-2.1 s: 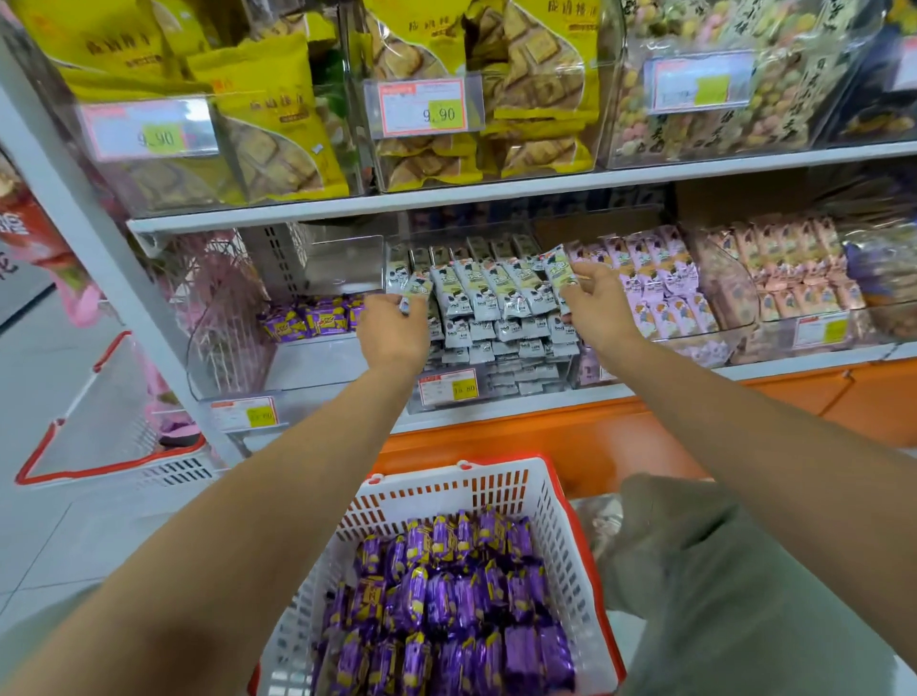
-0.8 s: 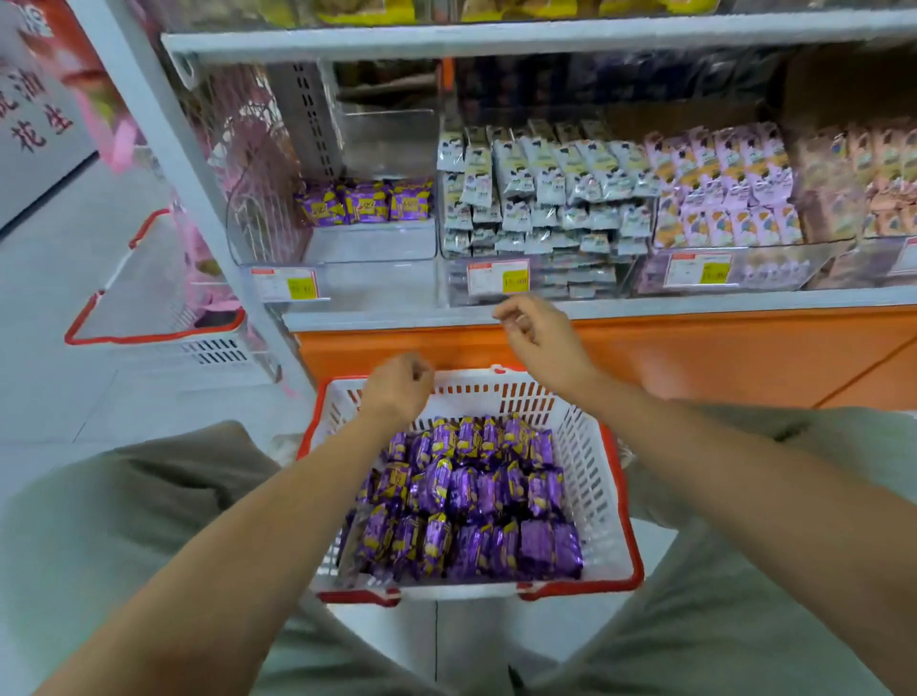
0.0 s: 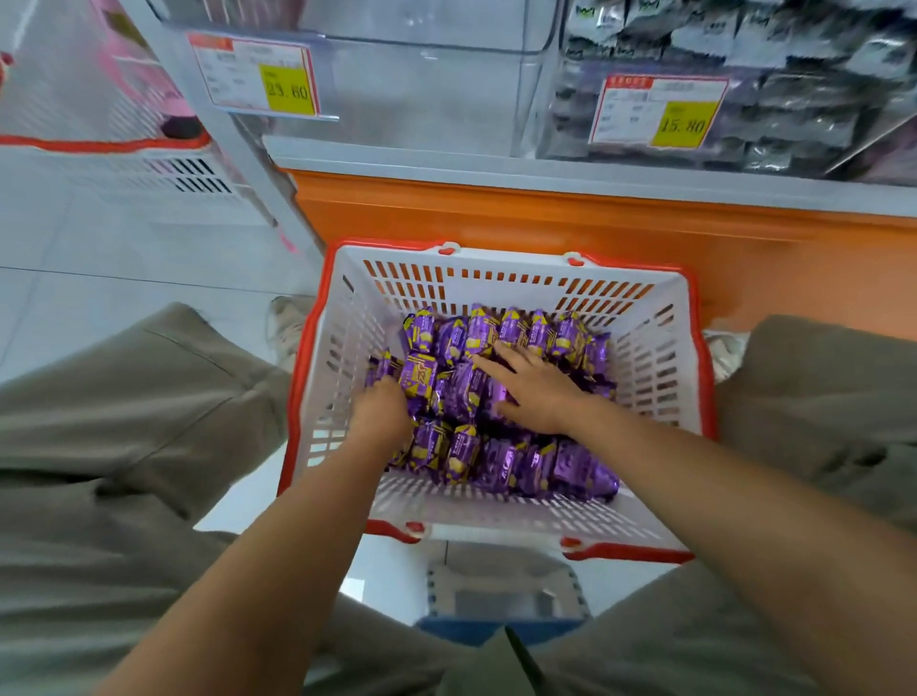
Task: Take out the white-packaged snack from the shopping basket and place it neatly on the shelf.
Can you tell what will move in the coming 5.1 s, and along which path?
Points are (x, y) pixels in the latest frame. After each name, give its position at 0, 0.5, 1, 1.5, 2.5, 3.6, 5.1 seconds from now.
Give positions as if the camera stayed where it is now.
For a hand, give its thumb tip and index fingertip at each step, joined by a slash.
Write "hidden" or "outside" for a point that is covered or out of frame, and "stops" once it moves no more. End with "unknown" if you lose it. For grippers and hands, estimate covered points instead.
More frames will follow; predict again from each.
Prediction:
white snack packet: hidden hidden (436, 316) (603, 236) outside outside outside
left hand: (388, 407)/(386, 388) (379, 396)/(377, 394) (373, 277)/(385, 281) (557, 214)/(560, 232) outside outside outside
right hand: (498, 402)/(475, 350) (493, 399)/(483, 351) (430, 372)/(449, 287) (606, 261)/(617, 192) outside outside outside

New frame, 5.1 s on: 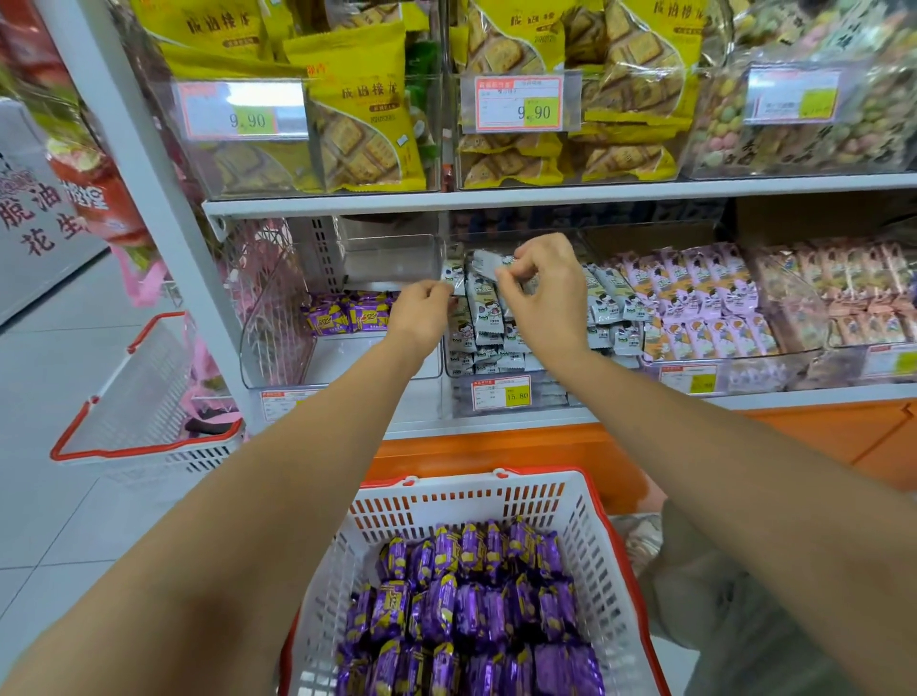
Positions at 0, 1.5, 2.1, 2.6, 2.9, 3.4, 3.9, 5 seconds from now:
white snack packet: (491, 267) (487, 300) stops
bunch of purple snack packets: (471, 550) (471, 550) (471, 550) (471, 550) (471, 550) (469, 544) (470, 540) (432, 499)
left hand: (446, 283)/(455, 292) (451, 293)/(447, 294) (407, 353)/(404, 342) (435, 560)/(421, 565) (444, 583)/(429, 575) (461, 557)/(442, 563) (478, 548)/(448, 554) (437, 509)/(435, 506)
right hand: (504, 271)/(518, 284) (480, 336)/(482, 288) (529, 396)/(518, 380) (507, 552)/(511, 503) (491, 571)/(484, 523) (502, 564)/(496, 521) (496, 552)/(492, 519) (442, 498)/(434, 477)

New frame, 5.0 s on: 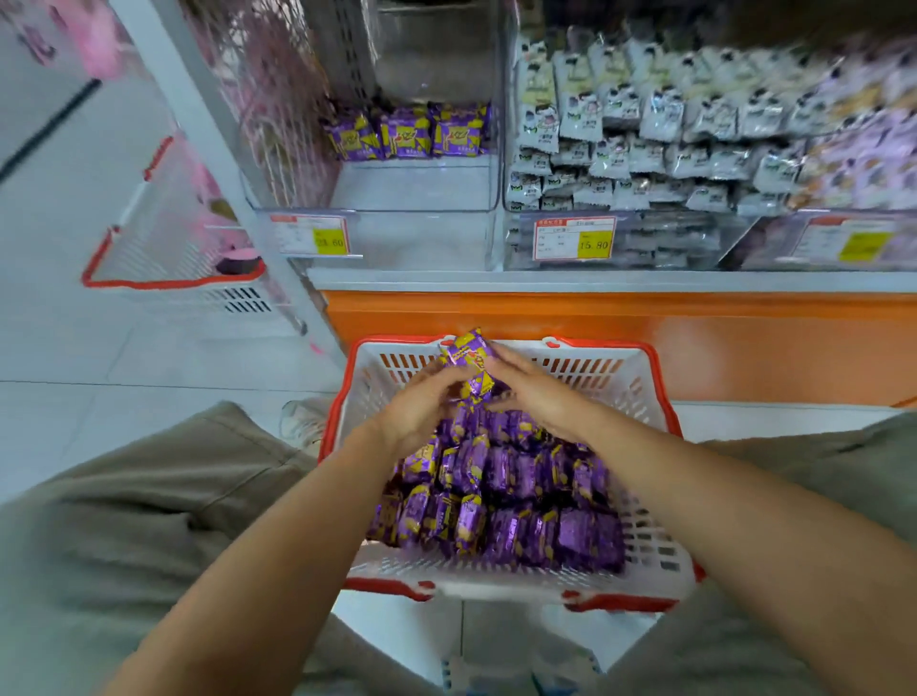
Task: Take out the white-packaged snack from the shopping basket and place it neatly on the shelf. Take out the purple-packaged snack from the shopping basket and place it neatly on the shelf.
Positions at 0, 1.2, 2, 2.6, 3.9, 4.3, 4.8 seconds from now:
bunch of purple snack packets: (470, 362) (339, 146) (345, 181) (356, 182) (344, 171) (343, 164) (352, 155)
left hand: (475, 372)/(473, 369) (304, 178)/(289, 154) (298, 194)/(211, 157) (314, 251)/(299, 189) stops
right hand: (482, 362)/(474, 338) (347, 195)/(357, 110) (364, 203)/(363, 154) (357, 194)/(369, 148) (356, 184)/(345, 132) (353, 167)/(361, 135) (358, 171)/(362, 132)

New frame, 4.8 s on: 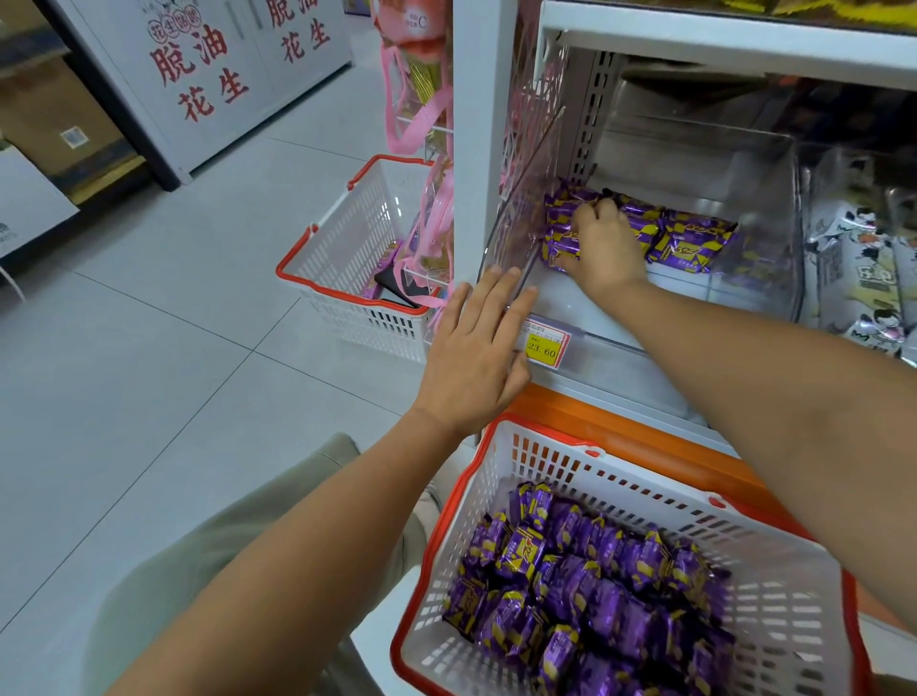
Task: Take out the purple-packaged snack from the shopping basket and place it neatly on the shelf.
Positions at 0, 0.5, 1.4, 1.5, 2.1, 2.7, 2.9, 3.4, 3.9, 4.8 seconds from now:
bunch of purple snack packets: (589, 598) (589, 598) (589, 598) (589, 598) (589, 598) (593, 587) (583, 575) (602, 524) (641, 507) (598, 269)
left hand: (517, 350)/(525, 288) (517, 349)/(523, 290) (518, 381)/(517, 314) (527, 415)/(528, 362) (563, 599)/(556, 561) (617, 631)/(567, 557) (595, 595)/(558, 552) (612, 549)/(587, 522) (650, 565)/(605, 470) (533, 370)/(531, 298)
right hand: (566, 260)/(583, 223) (583, 275)/(612, 221) (598, 253)/(615, 210) (626, 264)/(615, 228) (636, 604)/(631, 577) (621, 582)/(626, 569) (621, 581)/(609, 570) (605, 562)/(607, 513) (652, 540)/(648, 466) (584, 294)/(616, 238)

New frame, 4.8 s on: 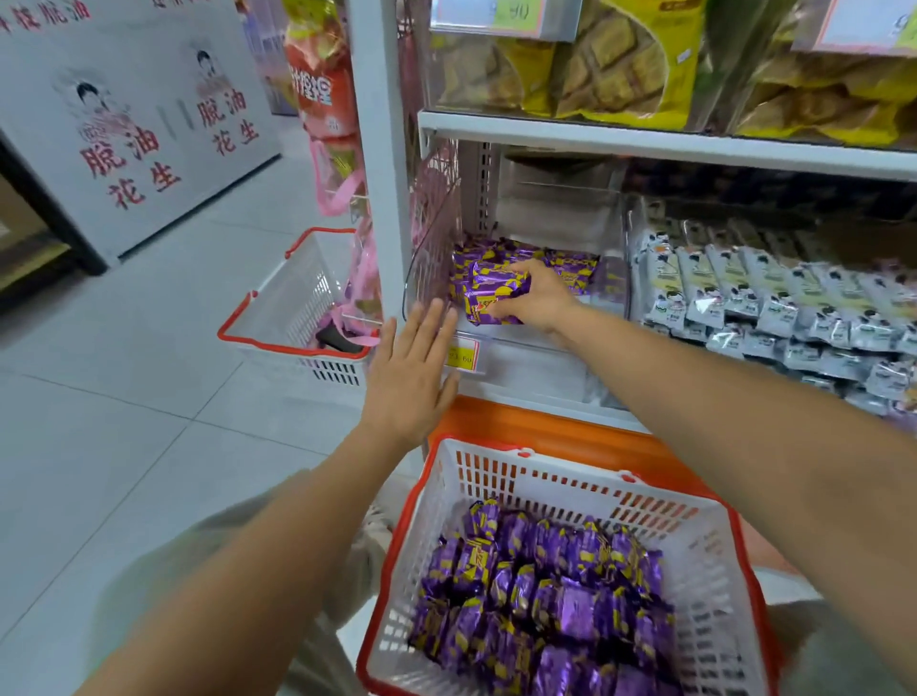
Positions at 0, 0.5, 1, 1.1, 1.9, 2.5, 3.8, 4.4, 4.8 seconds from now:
bunch of purple snack packets: (496, 291) (471, 302) stops
bunch of purple snack packets: (526, 537) (526, 537) (526, 537) (526, 537) (526, 537) (526, 537) (503, 520) (512, 518) (530, 504)
left hand: (454, 373)/(447, 317) (447, 380)/(448, 315) (442, 383)/(448, 314) (442, 384)/(448, 315) (458, 428)/(463, 387) (480, 565)/(463, 533) (495, 547)/(495, 520) (491, 528)/(487, 511) (492, 478)/(523, 523)
right hand: (488, 312)/(507, 269) (461, 324)/(495, 281) (472, 327)/(505, 296) (470, 327)/(484, 307) (513, 286)/(506, 259) (573, 562)/(576, 527) (512, 526)/(531, 508) (514, 518)/(534, 507) (530, 526)/(531, 476)

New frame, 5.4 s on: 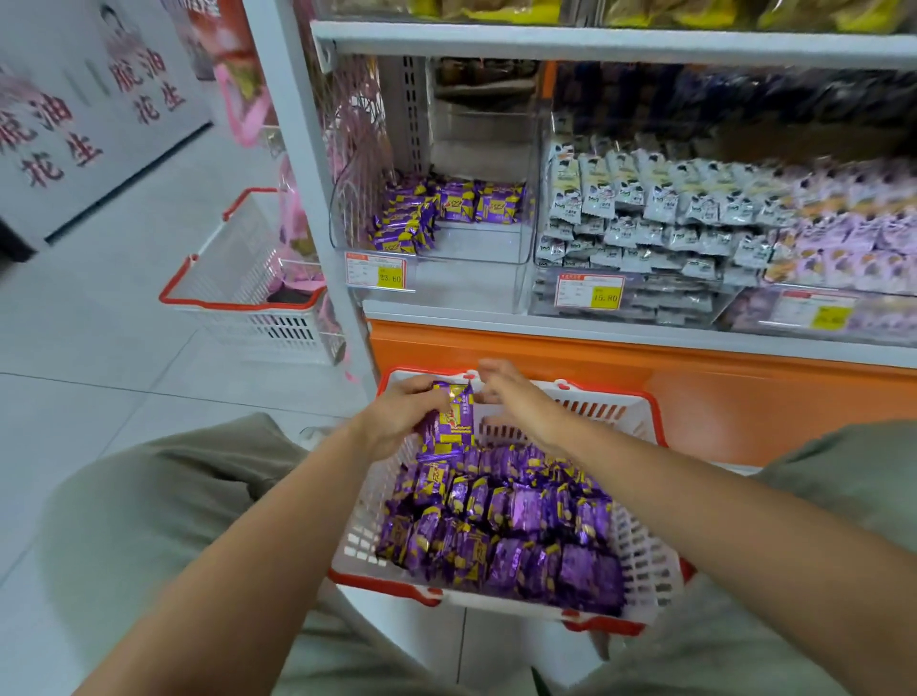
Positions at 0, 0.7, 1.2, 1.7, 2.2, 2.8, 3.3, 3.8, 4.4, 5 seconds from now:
bunch of purple snack packets: (449, 418) (472, 362) (433, 276) (430, 213) (406, 252) (394, 250) stops
left hand: (454, 409)/(457, 400) (477, 372)/(451, 356) (426, 285)/(408, 250) (380, 313)/(372, 248) (367, 318)/(373, 246) (368, 316)/(372, 245) (369, 322)/(367, 261) (453, 443)/(453, 428) (456, 487)/(438, 450) (455, 482)/(441, 449)
right hand: (481, 387)/(471, 365) (477, 372)/(469, 348) (429, 295)/(445, 251) (419, 231)/(446, 187) (412, 259)/(419, 243) (405, 264)/(400, 254) (428, 227)/(423, 225) (514, 375)/(502, 375) (551, 455)/(583, 435) (541, 477)/(553, 451)

